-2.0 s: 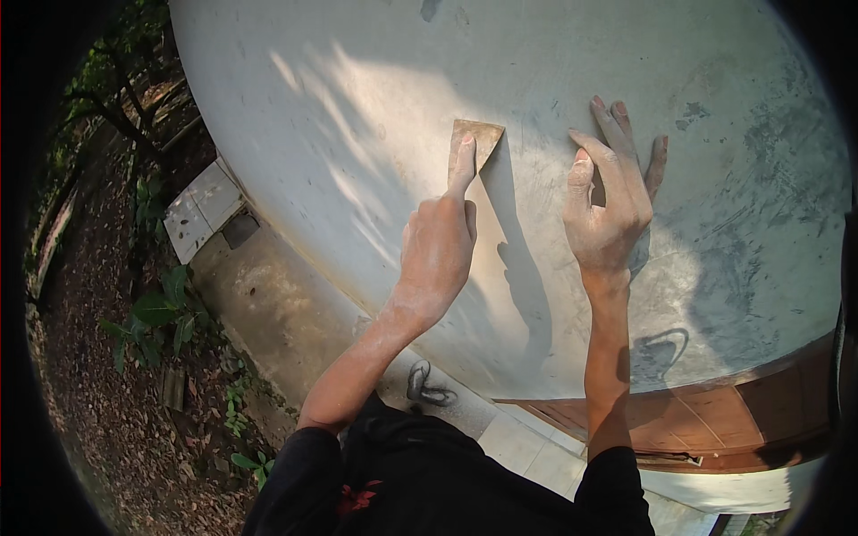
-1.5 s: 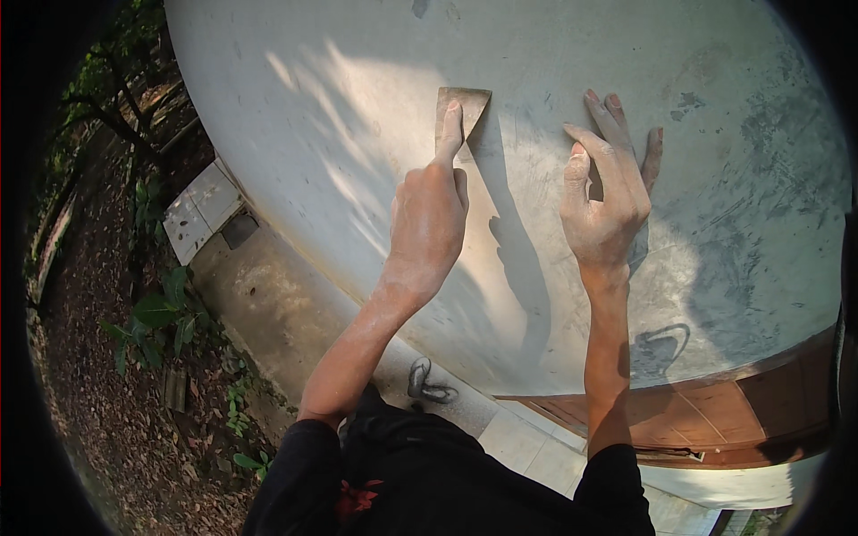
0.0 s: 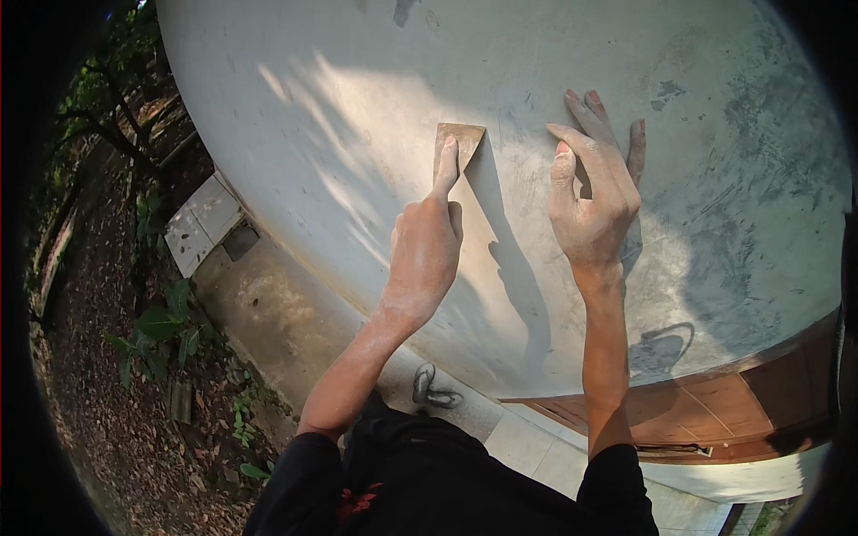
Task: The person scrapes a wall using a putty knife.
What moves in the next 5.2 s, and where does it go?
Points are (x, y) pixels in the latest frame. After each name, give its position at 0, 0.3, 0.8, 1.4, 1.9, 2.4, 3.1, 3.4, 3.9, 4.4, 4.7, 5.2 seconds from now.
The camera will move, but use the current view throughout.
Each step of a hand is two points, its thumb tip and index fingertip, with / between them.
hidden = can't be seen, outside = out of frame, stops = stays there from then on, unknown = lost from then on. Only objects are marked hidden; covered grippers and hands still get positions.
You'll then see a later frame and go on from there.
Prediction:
metal putty knife: (454, 155) (457, 155) (450, 140) (458, 143) (452, 123) (462, 84) (484, 173) (497, 206) (488, 194) (478, 193) (478, 189) (467, 193)
left hand: (441, 199)/(440, 138) (441, 196)/(446, 133) (437, 191)/(437, 132) (443, 189)/(440, 126) (436, 188)/(444, 125) (457, 150)/(447, 86) (470, 206)/(475, 150) (427, 201)/(444, 148) unknown
right hand: (566, 147)/(551, 132) (569, 150)/(556, 131) (579, 153)/(559, 138) (575, 162)/(557, 145) (576, 161)/(558, 145) (563, 174)/(548, 159) (450, 239)/(503, 204) (454, 242)/(496, 209) (456, 230)/(486, 191) (444, 224)/(478, 192) (440, 219)/(480, 190) (431, 224)/(470, 199)

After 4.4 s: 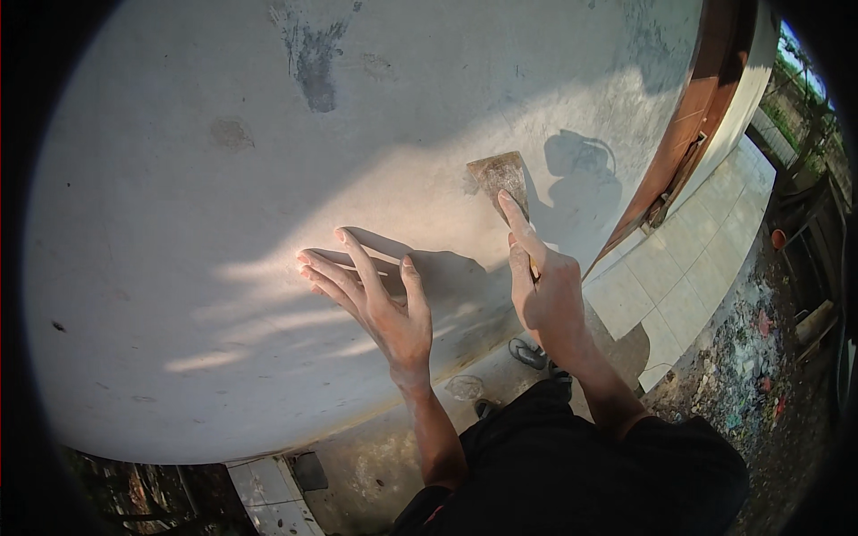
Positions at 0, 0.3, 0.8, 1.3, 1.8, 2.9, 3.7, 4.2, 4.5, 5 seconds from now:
metal putty knife: (504, 193) (502, 190) (487, 205) (488, 195) (492, 175) (508, 128) (497, 205) (516, 221) (499, 227) (495, 221)
right hand: (514, 242)/(505, 192) (508, 242)/(507, 188) (499, 256)/(496, 205) (495, 251)/(497, 199) (496, 235)/(503, 181) (522, 206)/(518, 148) (509, 248)/(503, 201) (513, 246)/(526, 209) (501, 248)/(518, 211) (494, 249)/(504, 222)

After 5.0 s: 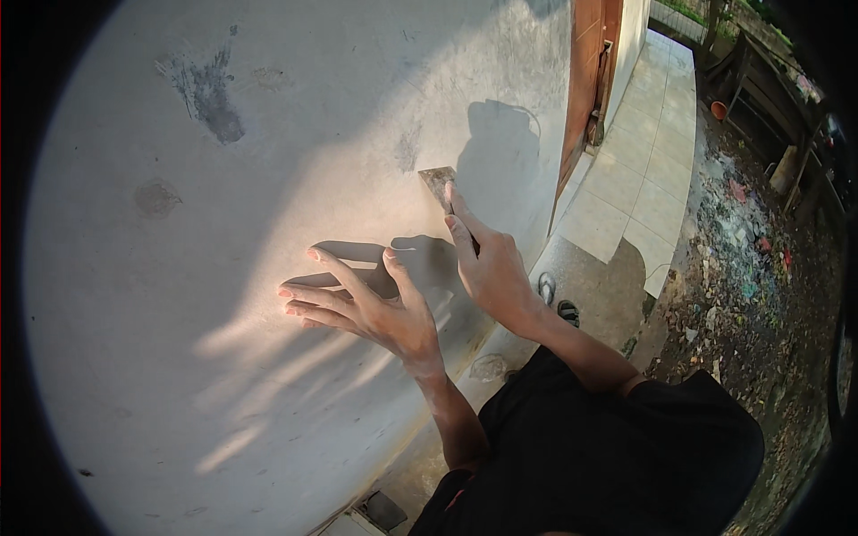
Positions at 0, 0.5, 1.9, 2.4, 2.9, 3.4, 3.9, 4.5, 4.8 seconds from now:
metal putty knife: (445, 196) (437, 205) (424, 210) (427, 184) (422, 212) (424, 213) (424, 204) (421, 207) (422, 200)
right hand: (455, 222)/(455, 194) (447, 239)/(447, 204) (435, 250)/(434, 210) (428, 233)/(435, 189) (433, 250)/(430, 210) (428, 244)/(436, 193) (431, 233)/(437, 185) (434, 237)/(436, 195) (427, 242)/(437, 193)

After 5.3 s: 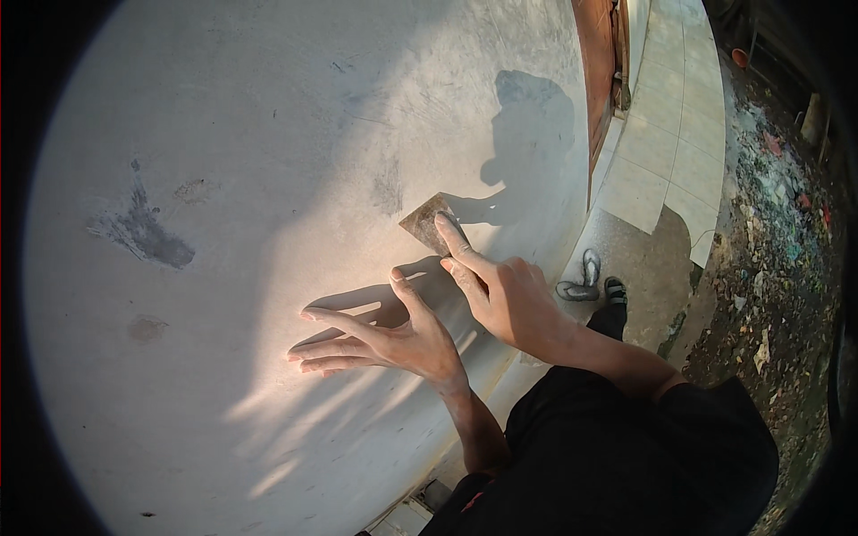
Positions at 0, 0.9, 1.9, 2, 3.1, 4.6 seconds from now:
metal putty knife: (438, 228) (455, 218) (483, 222) (477, 213) (446, 194) (394, 217)
left hand: (397, 268)/(301, 309) (397, 272)/(303, 316) (390, 254)/(300, 326) (390, 254)/(300, 326) (389, 251)/(304, 324) (439, 262)/(326, 309)
right hand: (455, 271)/(447, 221) (465, 249)/(449, 203) (500, 231)/(483, 222) (499, 230)/(486, 229) (452, 211)/(504, 223) (404, 235)/(465, 255)

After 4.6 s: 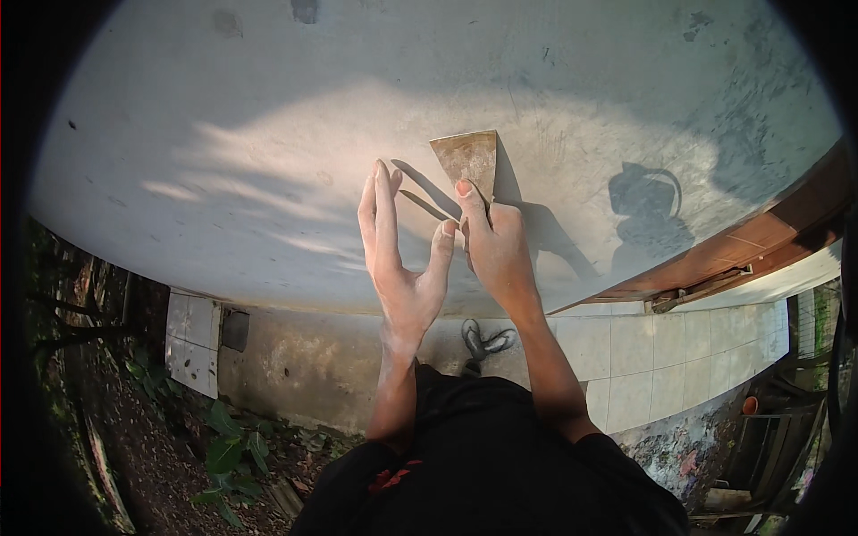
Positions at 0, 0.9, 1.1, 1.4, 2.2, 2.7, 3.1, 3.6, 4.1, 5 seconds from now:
metal putty knife: (471, 173) (416, 130) (415, 155) (399, 154) (422, 170) (426, 178) (418, 178) (371, 169) (391, 172) (394, 136)
left hand: (455, 227)/(376, 163) (442, 174)/(406, 115) (431, 179)/(400, 128) (415, 176)/(375, 125) (449, 203)/(416, 141) (449, 196)/(413, 153) (440, 189)/(399, 149) (409, 195)/(373, 178) (414, 184)/(373, 159) (426, 157)/(386, 121)
right hand: (461, 188)/(468, 240) (592, 105)/(592, 109) (609, 76)/(605, 72) (600, 66)/(604, 19) (579, 173)/(594, 141) (582, 178)/(598, 140) (568, 178)/(574, 136) (577, 176)/(577, 140) stops

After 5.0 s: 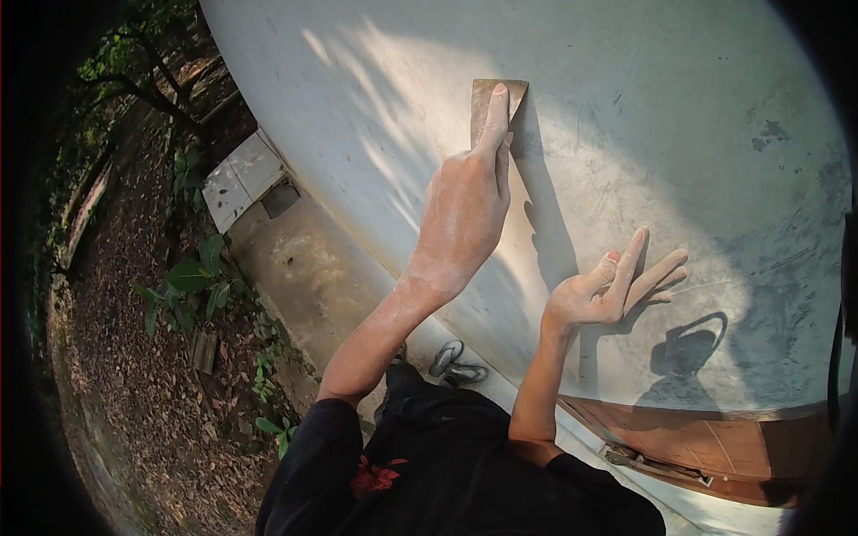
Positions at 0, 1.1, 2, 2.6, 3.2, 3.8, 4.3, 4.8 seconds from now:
metal putty knife: (493, 118) (493, 115) (507, 131) (504, 120) (501, 97) (505, 124) (508, 117) (506, 97)
left hand: (504, 147)/(497, 106) (500, 147)/(488, 94) (513, 157)/(506, 97) (513, 146)/(505, 95) (506, 145)/(497, 87) (505, 153)/(499, 97) (505, 151)/(504, 93) (508, 142)/(503, 86)
right hand: (615, 256)/(633, 227) (609, 261)/(629, 231) (595, 254)/(623, 220) (598, 256)/(621, 223) (600, 257)/(621, 223) (597, 257)/(621, 223) (593, 250)/(612, 214) (590, 246)/(609, 210)

